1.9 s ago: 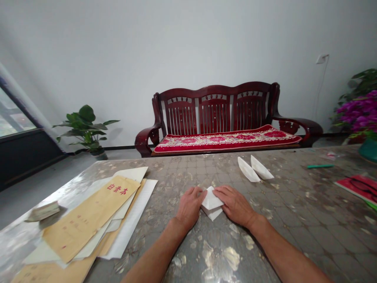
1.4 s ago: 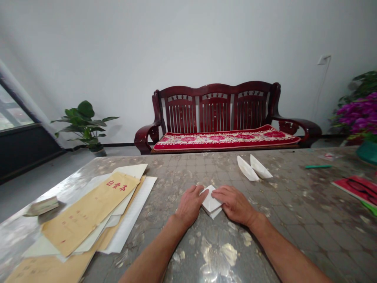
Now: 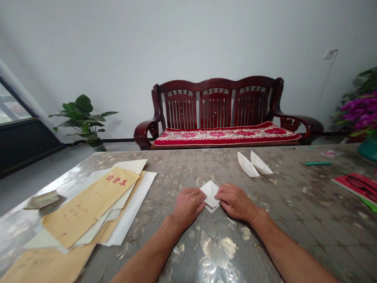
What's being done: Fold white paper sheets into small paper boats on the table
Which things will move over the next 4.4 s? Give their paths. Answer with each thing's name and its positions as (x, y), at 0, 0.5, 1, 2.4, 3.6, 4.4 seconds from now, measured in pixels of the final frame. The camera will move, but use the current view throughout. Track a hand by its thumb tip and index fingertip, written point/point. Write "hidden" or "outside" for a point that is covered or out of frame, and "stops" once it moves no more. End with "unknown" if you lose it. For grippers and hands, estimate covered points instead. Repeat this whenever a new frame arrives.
left hand: (204, 202)/(205, 201) (208, 206)/(207, 202) (204, 202)/(206, 205) (205, 201)/(208, 189) (199, 196)/(202, 193) (199, 191)/(198, 195)
right hand: (221, 200)/(217, 203) (219, 202)/(215, 205) (216, 203)/(215, 207) (221, 188)/(218, 178) (221, 193)/(213, 193) (221, 191)/(219, 194)

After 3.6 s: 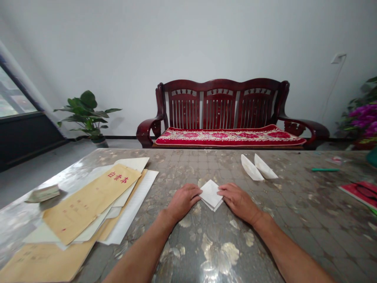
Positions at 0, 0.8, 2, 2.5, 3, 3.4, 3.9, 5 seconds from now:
left hand: (201, 197)/(203, 194) (201, 193)/(200, 196) (200, 191)/(199, 195) (200, 191)/(198, 194) (199, 191)/(198, 194) (198, 191)/(199, 192) (199, 190)/(204, 189) (209, 195)/(212, 196)
right hand: (223, 196)/(216, 195) (223, 194)/(221, 196) (217, 191)/(222, 197) (223, 189)/(223, 191) (222, 189)/(223, 190) (221, 188)/(224, 190) (222, 186)/(223, 188) (228, 187)/(226, 188)

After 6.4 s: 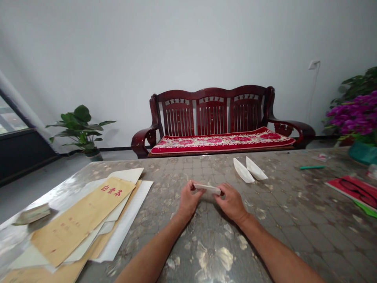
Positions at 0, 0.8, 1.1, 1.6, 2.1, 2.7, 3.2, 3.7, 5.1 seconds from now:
left hand: (203, 189)/(200, 187) (199, 201)/(201, 202) (195, 195)/(193, 201) (194, 193)/(192, 200) (195, 195)/(193, 198) (194, 194)/(194, 195) (198, 201)/(211, 194) (206, 211)/(210, 197) (205, 194)/(207, 184)
right hand: (216, 194)/(216, 195) (213, 198)/(213, 200) (214, 193)/(216, 197) (214, 193)/(216, 195) (213, 192)/(213, 193) (212, 193)/(212, 196) (210, 193)/(209, 196) (211, 193)/(211, 184) (222, 192)/(219, 183)

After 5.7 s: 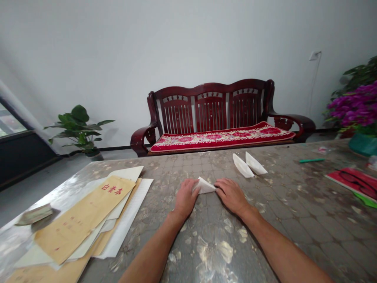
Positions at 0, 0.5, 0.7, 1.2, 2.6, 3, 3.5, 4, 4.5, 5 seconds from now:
white folded paper sheet: (204, 186) (201, 184) (204, 187) (207, 186) (209, 186) (209, 186) (209, 186) (207, 190) (206, 190) (208, 193)
left hand: (198, 188)/(199, 183) (195, 181)/(198, 186) (199, 183)/(201, 188) (200, 190)/(202, 177) (209, 192)/(211, 180) (208, 195)/(209, 179) (209, 192)/(208, 177) (202, 189)/(205, 178) (199, 190)/(204, 180) (204, 191)/(208, 184)
right hand: (217, 189)/(213, 186) (213, 187)/(214, 172) (209, 187)/(211, 172) (210, 190)/(211, 172) (210, 189)/(207, 174) (211, 189)/(208, 174) (212, 188)/(206, 173) (215, 189)/(205, 174) (214, 189)/(208, 181) (213, 188)/(209, 188)

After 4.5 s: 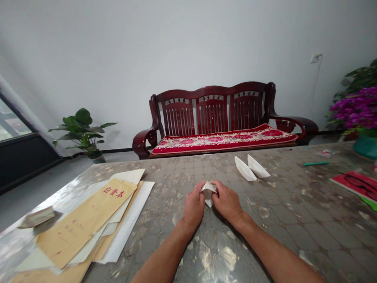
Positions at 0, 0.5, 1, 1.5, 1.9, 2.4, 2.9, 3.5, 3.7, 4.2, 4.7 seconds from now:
white folded paper sheet: (209, 193) (211, 197) (208, 202) (211, 206) stops
left hand: (200, 194)/(206, 183) (206, 195)/(210, 188) (201, 198)/(208, 194) (207, 205)/(212, 198) (203, 212)/(211, 207) (208, 214)/(212, 207) (208, 212)/(208, 213) (205, 204)/(203, 209) (203, 200)/(201, 207) (202, 200)/(202, 205) (202, 201)/(201, 202)
right hand: (216, 192)/(210, 184) (215, 192)/(211, 191) (214, 199)/(210, 197) (215, 207)/(208, 202) (218, 212)/(210, 205) (215, 214)/(213, 209) (216, 211)/(216, 213) (218, 203)/(220, 210) (219, 201)/(219, 207) (219, 199)/(220, 203) (218, 198)/(221, 202)

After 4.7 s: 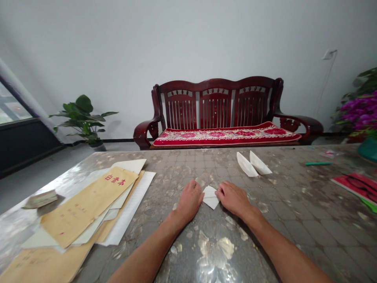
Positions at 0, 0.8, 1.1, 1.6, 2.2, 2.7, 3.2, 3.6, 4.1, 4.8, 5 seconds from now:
white folded paper sheet: (210, 197) (210, 199) (211, 198) (213, 197) (215, 193) (215, 184) (212, 190) stops
left hand: (202, 193)/(201, 194) (200, 196)/(209, 187) (199, 195)/(208, 185) (206, 193)/(216, 189) (209, 193)/(206, 192) (210, 188)/(206, 181) (209, 194)/(209, 197) (207, 191)/(206, 197) (205, 189)/(203, 194) (207, 193)/(211, 190) (206, 195)/(211, 190)
right hand: (218, 191)/(221, 195) (210, 190)/(217, 189) (217, 189)/(220, 187) (223, 186)/(221, 187) (228, 178)/(224, 175) (219, 186)/(219, 188) (218, 192)/(215, 195) (218, 190)/(218, 194) (219, 187)/(220, 191) (217, 191)/(211, 190) (218, 192)/(212, 190)

